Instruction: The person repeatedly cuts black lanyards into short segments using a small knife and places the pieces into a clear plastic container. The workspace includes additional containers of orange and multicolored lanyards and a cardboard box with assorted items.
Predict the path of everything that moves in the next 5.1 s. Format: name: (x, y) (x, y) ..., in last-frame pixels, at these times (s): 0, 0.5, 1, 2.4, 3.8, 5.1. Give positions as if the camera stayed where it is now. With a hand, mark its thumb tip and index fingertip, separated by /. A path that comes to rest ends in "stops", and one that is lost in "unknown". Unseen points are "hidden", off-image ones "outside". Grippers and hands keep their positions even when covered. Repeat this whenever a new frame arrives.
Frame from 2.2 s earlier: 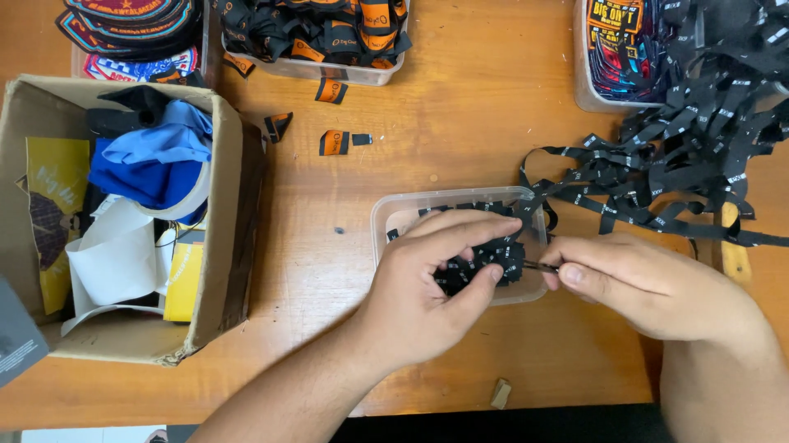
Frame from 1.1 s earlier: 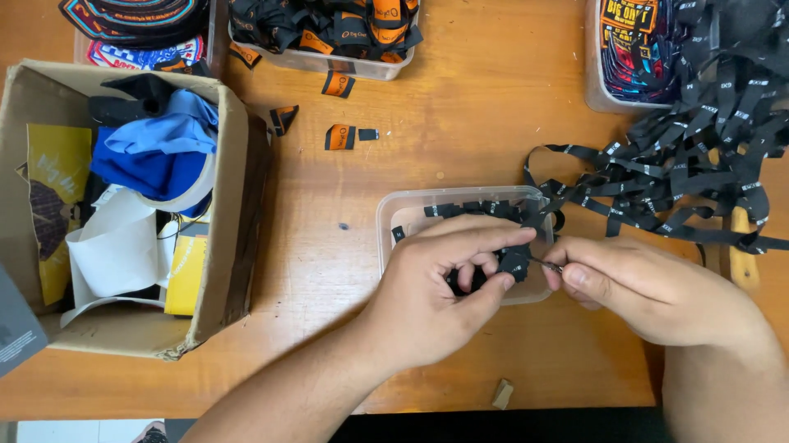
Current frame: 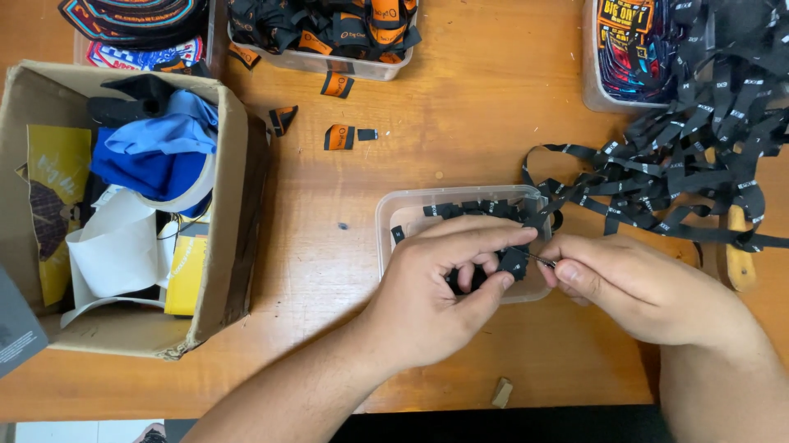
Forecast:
small black thread snips: (549, 263) (555, 267) (642, 253) (611, 198) (568, 198) (546, 215)
long black printed ribbon: (533, 225) (537, 227) (571, 223) (585, 208) (563, 262) (559, 265)
left hand: (503, 270)/(534, 236) (511, 258)/(516, 252) (510, 267)/(522, 258) (452, 259)/(490, 232) (494, 263)/(504, 239) (483, 324)/(469, 281)
right hand: (560, 268)/(560, 294) (576, 270)/(569, 296) (620, 269)/(609, 267) (568, 218)/(607, 215) (553, 230)/(568, 224) (535, 228)/(555, 230)

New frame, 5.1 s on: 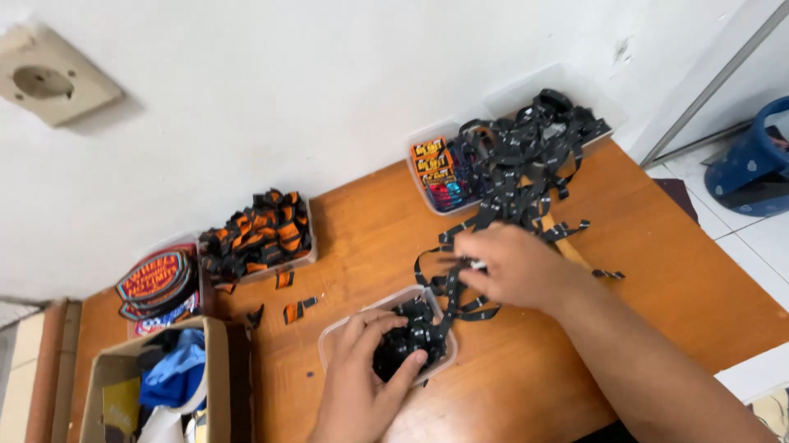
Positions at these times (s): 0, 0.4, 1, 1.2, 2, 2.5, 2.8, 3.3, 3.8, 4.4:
small black thread snips: (466, 262) (426, 314) (514, 199) (543, 182) (501, 205) (548, 182) (502, 196) (477, 241) (482, 237) (492, 240)
long black printed ribbon: (452, 295) (413, 331) (485, 239) (495, 221) (439, 256) (465, 240) (443, 240) (429, 266) stops
left hand: (421, 354)/(407, 324) (418, 341)/(411, 321) (341, 354)/(329, 332) (356, 310)/(349, 291) (441, 298)/(429, 256) (449, 330)/(460, 317) (442, 319)/(445, 282) (423, 307)/(421, 254) (432, 304)/(431, 267) (435, 309)/(443, 281)
right hand: (463, 274)/(474, 272) (431, 319)/(425, 313) (500, 199)/(512, 197) (515, 182)/(535, 192) (448, 235)/(488, 225) (485, 198)/(522, 200) (465, 214)/(494, 213) (435, 287)/(470, 268) (435, 269)/(477, 261) (440, 265)/(481, 262)

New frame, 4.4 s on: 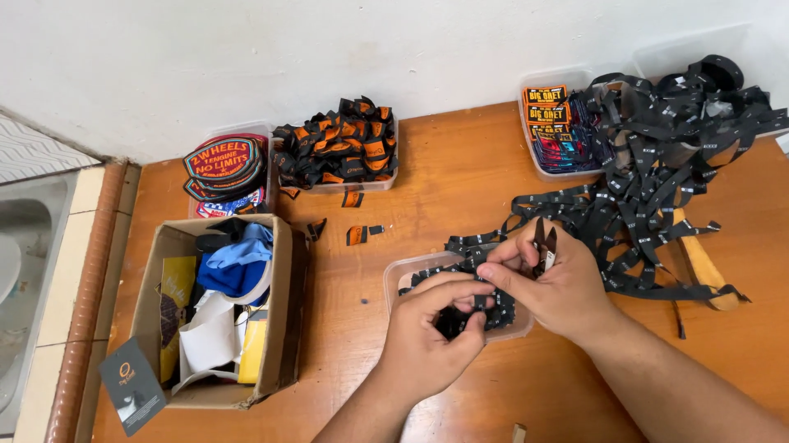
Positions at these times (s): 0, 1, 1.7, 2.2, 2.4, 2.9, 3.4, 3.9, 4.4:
small black thread snips: (545, 247) (519, 283) (505, 288) (502, 288) (502, 288) (509, 290) (524, 288) (508, 285) (511, 283)
long black printed ribbon: (478, 271) (466, 272) (470, 273) (471, 273) (471, 273) (464, 266) (457, 266) (471, 273) (471, 275)
left hand: (480, 314)/(492, 286) (472, 304)/(476, 273) (474, 311)/(483, 273) (474, 313)/(482, 273) (475, 312)/(483, 274) (476, 311)/(478, 272) (463, 290)/(465, 260) (480, 307)/(475, 266) (480, 306)/(478, 263)
right hand: (485, 269)/(531, 270) (528, 287)/(510, 296) (513, 291)/(511, 308) (512, 292)/(511, 308) (511, 292)/(512, 307) (519, 292)/(523, 309) (526, 295)/(532, 307) (520, 285)/(516, 306) (525, 286)/(521, 303)

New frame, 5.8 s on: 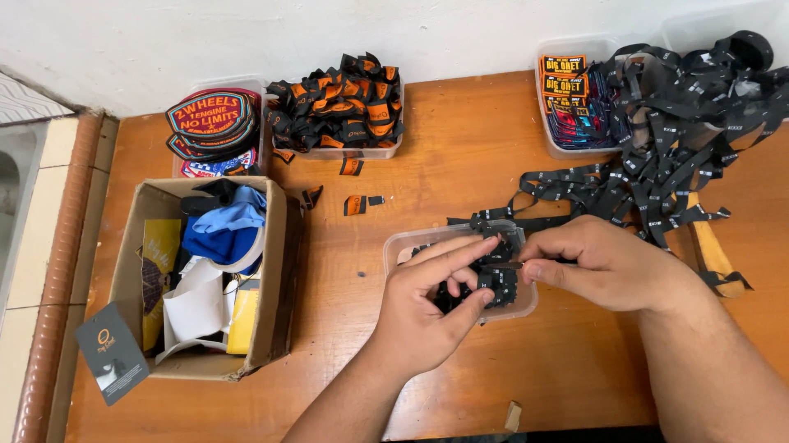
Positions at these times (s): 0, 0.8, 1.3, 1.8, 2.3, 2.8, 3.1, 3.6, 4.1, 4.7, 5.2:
left hand: (489, 290)/(495, 243) (477, 274)/(480, 236) (456, 267)/(479, 243) (484, 276)/(484, 241) (488, 280)/(492, 242) (488, 281)/(494, 244) (488, 281)/(494, 241) (473, 262)/(481, 251) (474, 270)/(477, 234) (478, 275)/(483, 238) (480, 274)/(486, 238)
right hand: (527, 269)/(526, 283) (533, 263)/(526, 278) (537, 260)/(535, 274) (537, 260)/(534, 275) (529, 265)/(521, 280) (526, 269)/(520, 283) (525, 270)/(520, 282) (534, 263)/(536, 279) (531, 256)/(519, 274) stops

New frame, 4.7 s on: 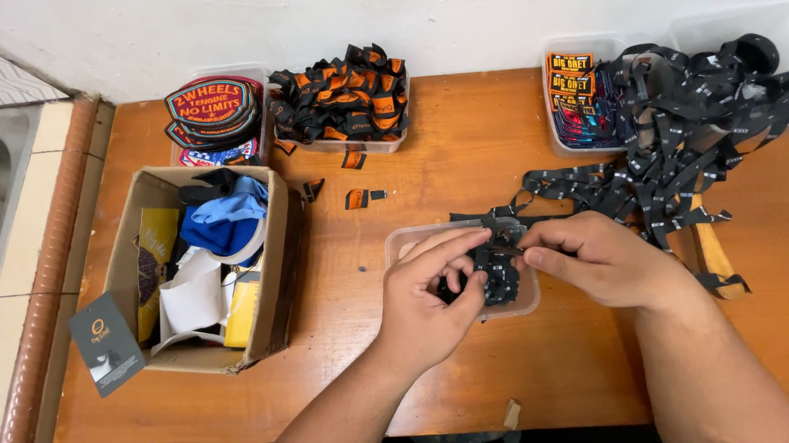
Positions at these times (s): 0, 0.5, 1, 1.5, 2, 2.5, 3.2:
small black thread snips: (513, 251) (512, 253) (511, 258) (511, 260) (527, 251) (516, 221) (531, 213)
long black printed ribbon: (486, 236) (487, 237) (487, 238) (488, 239) (480, 235) (498, 241) (503, 245)
left hand: (482, 274)/(488, 237) (483, 273)/(491, 237) (488, 270)/(487, 241) (487, 273)/(487, 243) (476, 257)/(473, 247) (494, 276)/(499, 255) (497, 281)/(503, 243)
right hand: (529, 254)/(520, 269) (527, 257)/(517, 270) (526, 262)/(519, 278) (526, 264)/(520, 280) (542, 254)/(541, 270) (532, 231)/(514, 248) (553, 220)/(520, 240)

